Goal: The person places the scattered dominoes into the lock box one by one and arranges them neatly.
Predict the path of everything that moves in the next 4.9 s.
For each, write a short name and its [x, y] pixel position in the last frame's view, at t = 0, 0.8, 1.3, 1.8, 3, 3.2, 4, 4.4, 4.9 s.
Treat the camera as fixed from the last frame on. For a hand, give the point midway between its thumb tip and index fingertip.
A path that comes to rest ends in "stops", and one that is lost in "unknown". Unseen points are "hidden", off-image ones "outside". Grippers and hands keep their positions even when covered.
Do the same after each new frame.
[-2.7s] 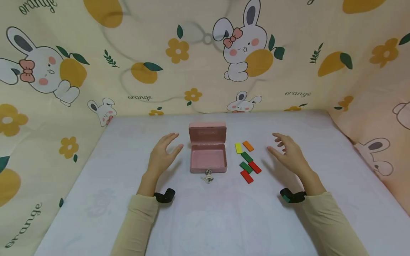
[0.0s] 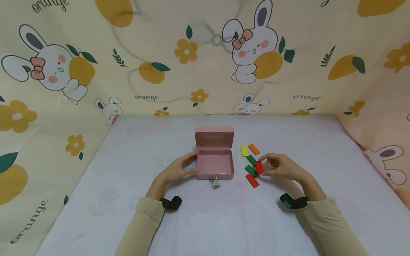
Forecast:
red domino: [259, 167] [244, 162] [233, 162] [223, 160] [204, 163] [202, 164] stops
right hand: [264, 169] [250, 164] [238, 163] [228, 162] [209, 164] [208, 164] [205, 165] [207, 165] [210, 166]

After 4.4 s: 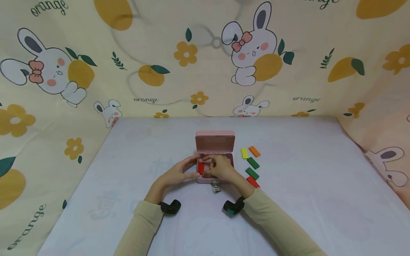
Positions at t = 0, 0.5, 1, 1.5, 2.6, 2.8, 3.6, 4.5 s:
right hand: [207, 167] [210, 168] [217, 169] [225, 169] [248, 171] [250, 171] [256, 173] [257, 174]

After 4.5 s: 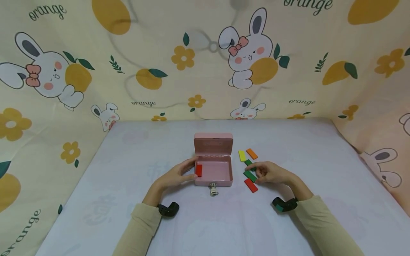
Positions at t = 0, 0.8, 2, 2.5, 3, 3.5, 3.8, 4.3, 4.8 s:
green domino: [250, 176] [250, 174] [242, 168] [235, 168] [230, 167] [223, 167] [219, 167] [214, 167] [207, 167]
right hand: [254, 176] [255, 175] [246, 169] [240, 169] [233, 169] [227, 169] [223, 169] [218, 168] [211, 168]

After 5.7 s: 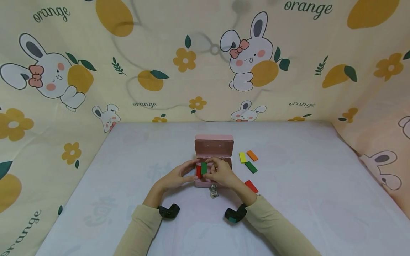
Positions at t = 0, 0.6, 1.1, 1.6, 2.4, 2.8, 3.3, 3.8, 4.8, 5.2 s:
right hand: [208, 169] [209, 170] [209, 171] [209, 172] [208, 172] [208, 172] [208, 171] [209, 172] [225, 180] [234, 183]

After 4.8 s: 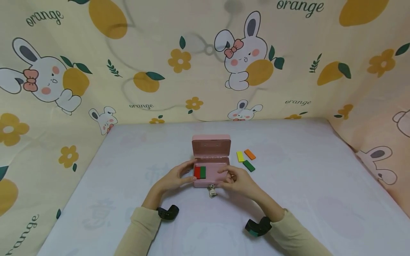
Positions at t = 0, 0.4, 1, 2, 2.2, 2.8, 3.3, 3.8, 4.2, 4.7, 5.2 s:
red domino: [249, 186] [249, 186] [249, 186] [249, 186] [249, 186] [249, 185] [248, 184] [247, 180] [244, 175] [237, 171] [232, 170]
right hand: [222, 180] [232, 182] [242, 183] [253, 185] [253, 186] [253, 186] [253, 184] [252, 181] [248, 177] [241, 173] [235, 170]

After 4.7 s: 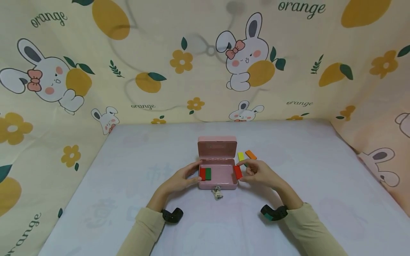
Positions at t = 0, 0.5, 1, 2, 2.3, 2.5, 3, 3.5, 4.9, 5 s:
red domino: [238, 172] [232, 170] [229, 169] [218, 168] [214, 168] [213, 169] [212, 170] [214, 172] stops
right hand: [242, 174] [236, 171] [233, 170] [222, 169] [218, 170] [216, 170] stops

